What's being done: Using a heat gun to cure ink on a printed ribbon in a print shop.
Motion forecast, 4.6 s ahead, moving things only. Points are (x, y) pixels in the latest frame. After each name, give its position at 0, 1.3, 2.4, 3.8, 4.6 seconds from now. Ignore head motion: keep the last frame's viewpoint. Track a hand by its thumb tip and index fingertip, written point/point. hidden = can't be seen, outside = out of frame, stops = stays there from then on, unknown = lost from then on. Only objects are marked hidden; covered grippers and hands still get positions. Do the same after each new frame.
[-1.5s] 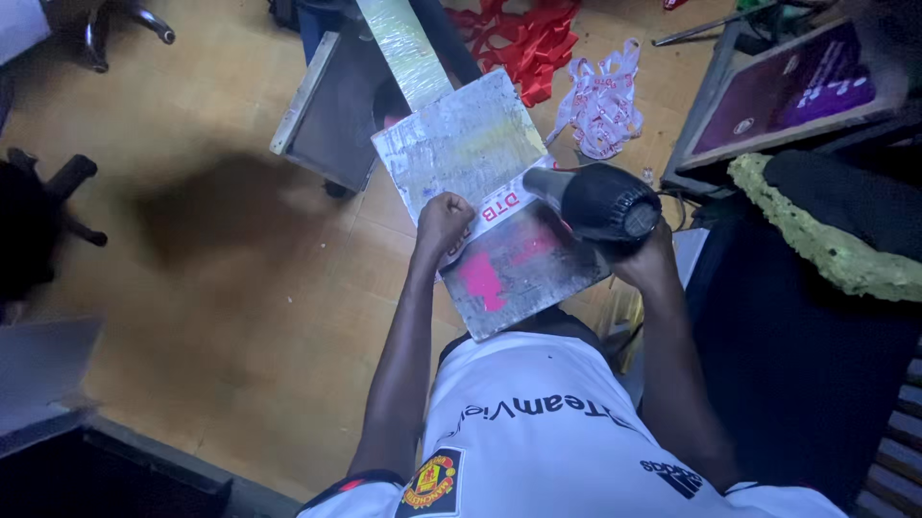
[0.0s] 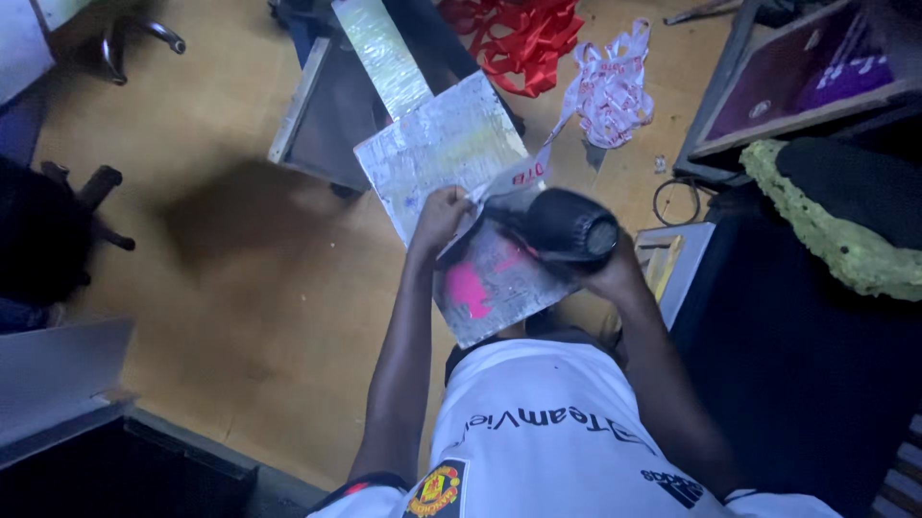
black heat gun: (562, 226) (556, 193) (526, 215) (516, 229) (530, 204)
white ribbon with red DTB print: (511, 181) (467, 197) (465, 217) (475, 191) (461, 213)
left hand: (471, 206)/(471, 210) (439, 239)/(444, 237) (460, 274)/(453, 275) (443, 254)/(440, 258) (422, 258)/(424, 238)
right hand: (547, 260)/(575, 217) (535, 245)/(558, 212) (519, 250)/(540, 220) (508, 260)/(527, 231) (511, 255)/(533, 215)

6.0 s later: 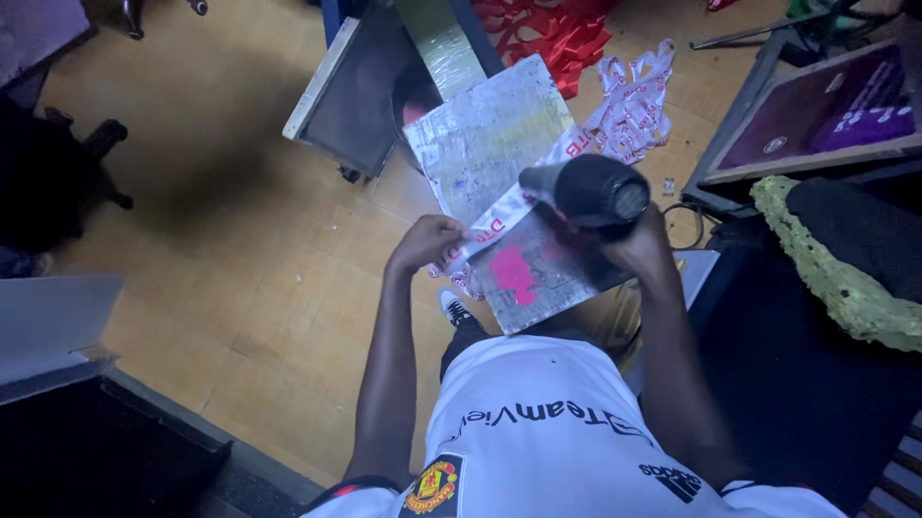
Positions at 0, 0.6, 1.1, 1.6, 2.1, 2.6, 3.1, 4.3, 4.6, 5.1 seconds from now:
black heat gun: (591, 193) (620, 187) (636, 175) (655, 169) (635, 185) (637, 179) (620, 180) (629, 168) stops
white ribbon with red DTB print: (504, 217) (525, 203) (539, 191) (547, 184) (542, 184) (534, 180) (529, 191) (534, 184) (533, 186) (520, 195)
left hand: (463, 237)/(464, 241) (498, 221)/(485, 203) (514, 224)/(507, 202) (515, 217)/(518, 213) (507, 209)/(513, 209) (512, 203)/(510, 195) (506, 198)/(507, 204) (512, 208)/(497, 203) (503, 221)/(488, 210) (474, 247)/(454, 231)
right hand: (562, 229)/(597, 196) (601, 220)/(629, 189) (614, 210)/(634, 179) (630, 203)/(649, 176) (607, 213)/(631, 184) (621, 206)/(639, 176) (610, 204)/(629, 176) (607, 204)/(628, 177) (607, 209)/(628, 182) (601, 213)/(620, 187)

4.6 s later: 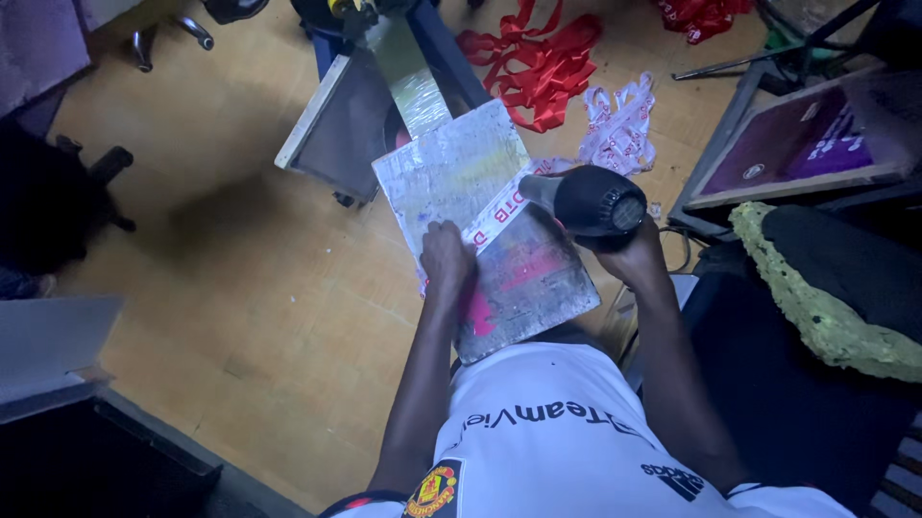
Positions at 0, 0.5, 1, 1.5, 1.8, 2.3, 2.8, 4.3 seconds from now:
black heat gun: (589, 201) (584, 200) (558, 212) (557, 215) (557, 216) (570, 206) (551, 219) (567, 208)
white ribbon with red DTB print: (500, 214) (487, 223) (478, 237) (473, 240) (471, 241) (466, 237) (463, 237) (465, 229)
left hand: (471, 248)/(457, 238) (444, 274)/(424, 258) (432, 276)/(420, 268) (426, 272)/(425, 278) (429, 271)/(404, 260) (410, 267)/(413, 272) (388, 278)/(389, 276) (406, 267)/(406, 271)
right hand: (564, 238)/(585, 212) (559, 242)/(578, 217) (540, 253)/(559, 227) (542, 259)/(556, 237) (542, 262)/(556, 239) (548, 259)/(561, 237) (533, 261)/(546, 239) (542, 257)/(554, 236)

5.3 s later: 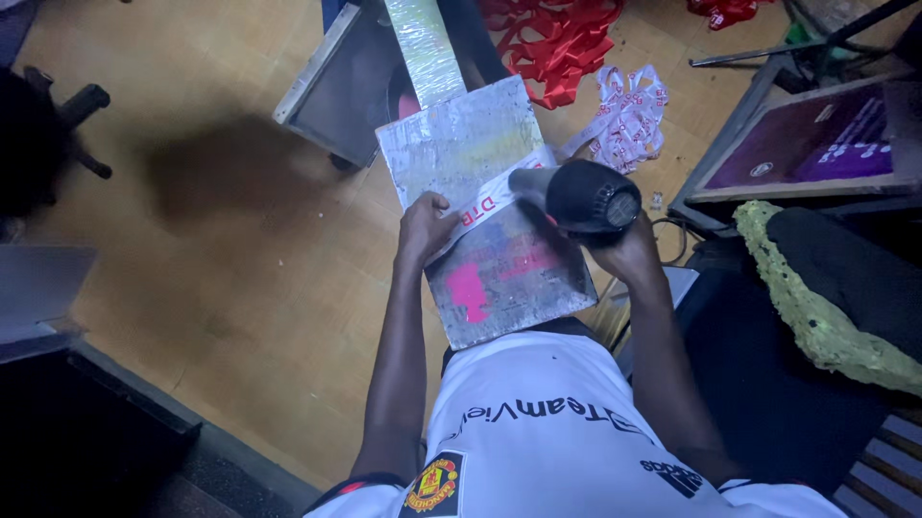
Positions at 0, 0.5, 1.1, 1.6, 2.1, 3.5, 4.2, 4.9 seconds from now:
black heat gun: (583, 199) (593, 192) (585, 189) (539, 218) (556, 218) (582, 203) (552, 200) (559, 214)
white ribbon with red DTB print: (490, 200) (497, 194) (492, 194) (469, 211) (470, 210) (501, 192) (491, 197) (480, 211)
right hand: (561, 216)/(593, 189) (573, 223)/(591, 199) (568, 205)/(593, 187) (536, 231)/(559, 215) (542, 245)/(563, 227) (576, 235)/(597, 223) (560, 231)/(572, 223) (544, 256)/(560, 233)

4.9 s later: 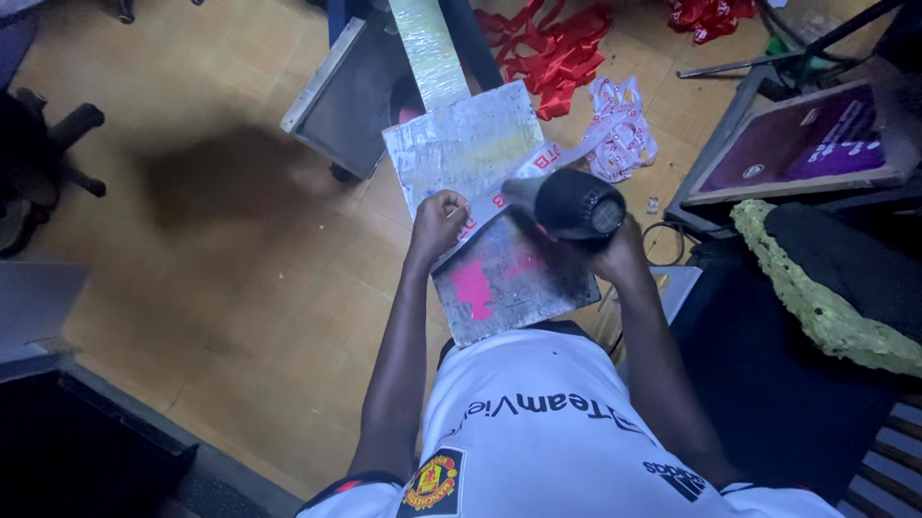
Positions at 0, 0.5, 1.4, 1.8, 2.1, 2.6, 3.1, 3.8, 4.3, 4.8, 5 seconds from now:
black heat gun: (571, 204) (563, 176) (597, 192) (567, 209) (586, 200) (589, 202) (584, 204) (549, 224) (568, 211) (579, 205) (578, 202)
white ribbon with red DTB print: (491, 206) (463, 199) (504, 211) (484, 213) (503, 206) (499, 203) (497, 205) (501, 195) (485, 203) (500, 196) (497, 193)
left hand: (464, 211)/(465, 212) (442, 224)/(445, 224) (466, 214)/(466, 218) (446, 215)/(440, 216) (469, 215)/(454, 208) (471, 205)/(469, 204) (473, 213)/(472, 208) (459, 212)/(462, 209) (456, 217)/(447, 217) (472, 205)/(466, 198) (476, 202)/(472, 202)
right hand: (557, 246)/(571, 224) (550, 220)/(568, 198) (569, 234)/(590, 214) (567, 239)/(581, 225) (576, 226)/(593, 213) (556, 244)/(579, 223) (565, 245)/(585, 226) (548, 259)/(567, 233) (552, 238)/(571, 220) (568, 234)/(592, 222) (565, 236)/(586, 220)

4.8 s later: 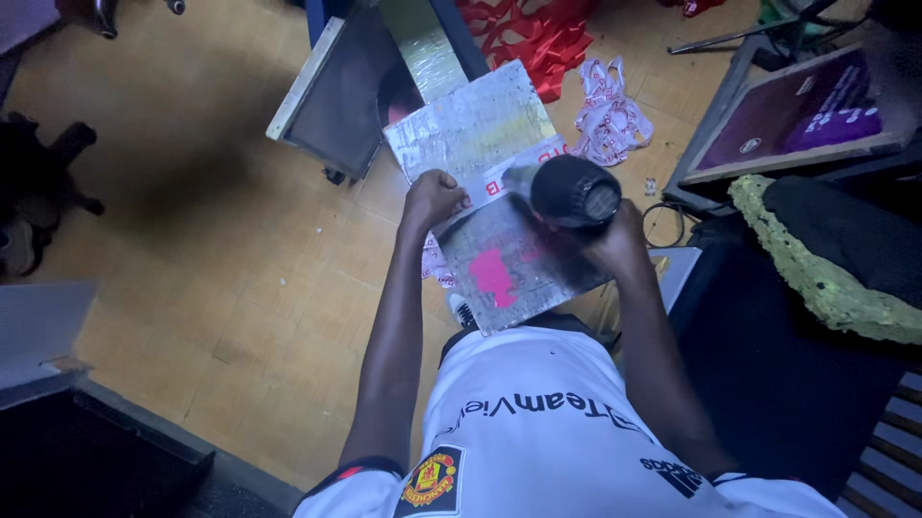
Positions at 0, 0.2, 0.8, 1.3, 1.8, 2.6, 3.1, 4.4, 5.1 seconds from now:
black heat gun: (569, 191) (568, 189) (590, 183) (593, 182) (616, 169) (618, 173) (586, 194) (613, 202) (622, 196)
white ribbon with red DTB print: (490, 187) (487, 184) (497, 182) (495, 185) (482, 188) (492, 202) (482, 223) (518, 193) (505, 196)
left hand: (462, 198)/(457, 192) (467, 194)/(463, 195) (457, 205)/(463, 194) (456, 202)/(459, 184) (423, 214)/(418, 190) (454, 198)/(452, 196) (435, 240)/(428, 246) (477, 216)/(476, 218) (433, 236)/(431, 238)
right hand: (560, 221)/(583, 207) (556, 224)/(577, 206) (588, 209)/(599, 205) (587, 215)/(601, 210) (578, 218)/(596, 190) (585, 218)/(605, 190) (563, 226)/(585, 198) (596, 233)/(618, 196) (597, 231)/(618, 197)

